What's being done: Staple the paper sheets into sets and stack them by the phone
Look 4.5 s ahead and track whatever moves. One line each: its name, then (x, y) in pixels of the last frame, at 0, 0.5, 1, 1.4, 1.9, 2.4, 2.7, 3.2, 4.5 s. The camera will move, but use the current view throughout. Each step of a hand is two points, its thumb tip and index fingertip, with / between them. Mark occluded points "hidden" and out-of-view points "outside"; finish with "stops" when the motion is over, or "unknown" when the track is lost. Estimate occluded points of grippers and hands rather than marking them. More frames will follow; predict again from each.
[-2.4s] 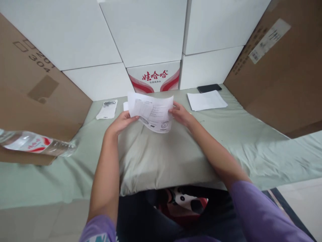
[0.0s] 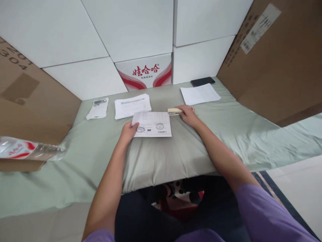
paper set with round stamps: (152, 124) (153, 124) (154, 125) (156, 126) (157, 127) (158, 127) (157, 127) (149, 118) hidden
left hand: (140, 122)/(140, 123) (141, 123)/(141, 122) (140, 124)/(141, 123) (141, 125)/(142, 125) (141, 126)/(143, 127) (143, 127)/(144, 130) (142, 126)/(143, 129) (133, 120)/(135, 120) (127, 119)/(130, 125)
right hand: (180, 113)/(175, 109) (180, 113)/(175, 109) (179, 97)/(175, 94) (172, 101)/(170, 101) (172, 102)/(171, 102) (169, 104)/(167, 102) (171, 99)/(169, 97) (169, 91)/(166, 95) unknown

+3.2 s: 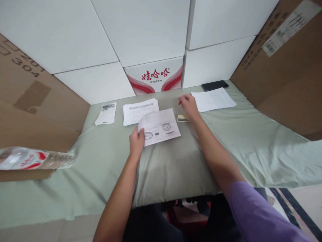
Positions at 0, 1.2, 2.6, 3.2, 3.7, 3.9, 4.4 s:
paper set with round stamps: (159, 126) hidden (213, 99) stops
paper set with grey header band: (140, 110) (140, 110) (140, 110) (142, 111) (142, 110) (142, 110) (149, 112)
left hand: (142, 129)/(144, 128) (136, 128)/(139, 133) (139, 126)/(137, 122) (142, 118)/(143, 117) (144, 118)/(143, 121) (143, 117)/(144, 118) (149, 119)/(149, 121)

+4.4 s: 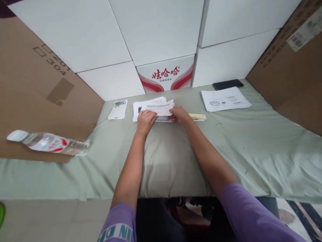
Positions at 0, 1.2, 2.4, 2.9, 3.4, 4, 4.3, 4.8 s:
paper set with grey header band: (157, 110) (153, 108) (156, 99) (172, 110) (187, 128) (186, 126) (185, 127) (164, 128)
left hand: (157, 116)/(157, 118) (139, 109)/(135, 102) (144, 102)/(131, 93) (155, 110)/(140, 89) (169, 126)/(167, 121) (169, 126)/(168, 124) (169, 126)/(168, 124) (154, 124)/(152, 124)
right hand: (168, 111)/(165, 110) (169, 110)/(165, 106) (168, 103)/(170, 94) (188, 108)/(184, 104) (203, 125)/(198, 122) (201, 128)/(196, 126) (199, 129)/(194, 128) (215, 115)/(213, 112)

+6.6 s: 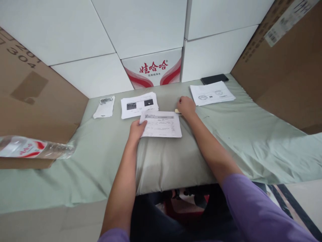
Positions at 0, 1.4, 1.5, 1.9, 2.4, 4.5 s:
paper set with grey header band: (161, 124) (164, 128) (164, 128) (163, 127) (146, 114) (211, 93)
left hand: (147, 121)/(147, 121) (149, 127)/(149, 126) (149, 126)/(149, 125) (148, 124)/(148, 124) (132, 116)/(132, 115) (139, 116)/(139, 122)
right hand: (181, 102)/(180, 102) (179, 103)/(177, 103) (179, 104)/(177, 103) (186, 96)/(181, 95) (167, 101)/(165, 103) (142, 117)/(139, 110)

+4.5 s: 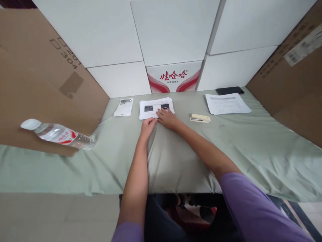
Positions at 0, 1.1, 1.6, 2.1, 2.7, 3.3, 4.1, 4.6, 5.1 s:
paper set with two dark photos: (156, 108) (156, 108) (156, 109) (155, 108) (154, 117) (190, 125) (195, 128) (197, 132) (194, 132)
left hand: (157, 118)/(156, 124) (140, 116)/(142, 120) (139, 117)/(141, 120) (138, 111)/(141, 115) (148, 113)/(150, 114) (163, 120)/(162, 116) (163, 123)/(163, 119) (166, 124)/(164, 119) (168, 123)/(166, 119)
right hand: (158, 120)/(156, 113) (158, 118)/(160, 117) (163, 115)/(161, 115) (162, 110)/(161, 113) (174, 119)/(177, 107) (195, 120)/(193, 115) (202, 117)/(197, 118) (197, 120)/(195, 110) (196, 121)/(191, 120)

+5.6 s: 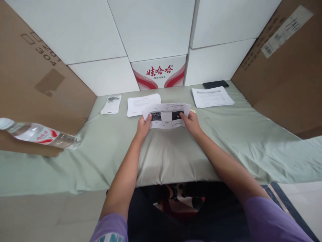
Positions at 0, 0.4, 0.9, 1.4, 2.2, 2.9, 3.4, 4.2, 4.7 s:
paper set with two dark photos: (167, 116) (166, 114) (158, 121) (163, 125) stops
cream stapler: (193, 112) (193, 112) (186, 111) (185, 113) stops
left hand: (153, 114)/(153, 113) (154, 115)/(155, 114) (144, 116)/(147, 118) (148, 118)/(151, 118) (148, 118)/(150, 119) stops
right hand: (180, 112)/(176, 113) (179, 113)/(175, 113) (186, 112)/(184, 107) (185, 115)/(181, 111) (191, 104)/(190, 98) (178, 104)/(178, 102) (178, 104)/(178, 102) (181, 102)/(181, 101) (179, 104)/(179, 104)

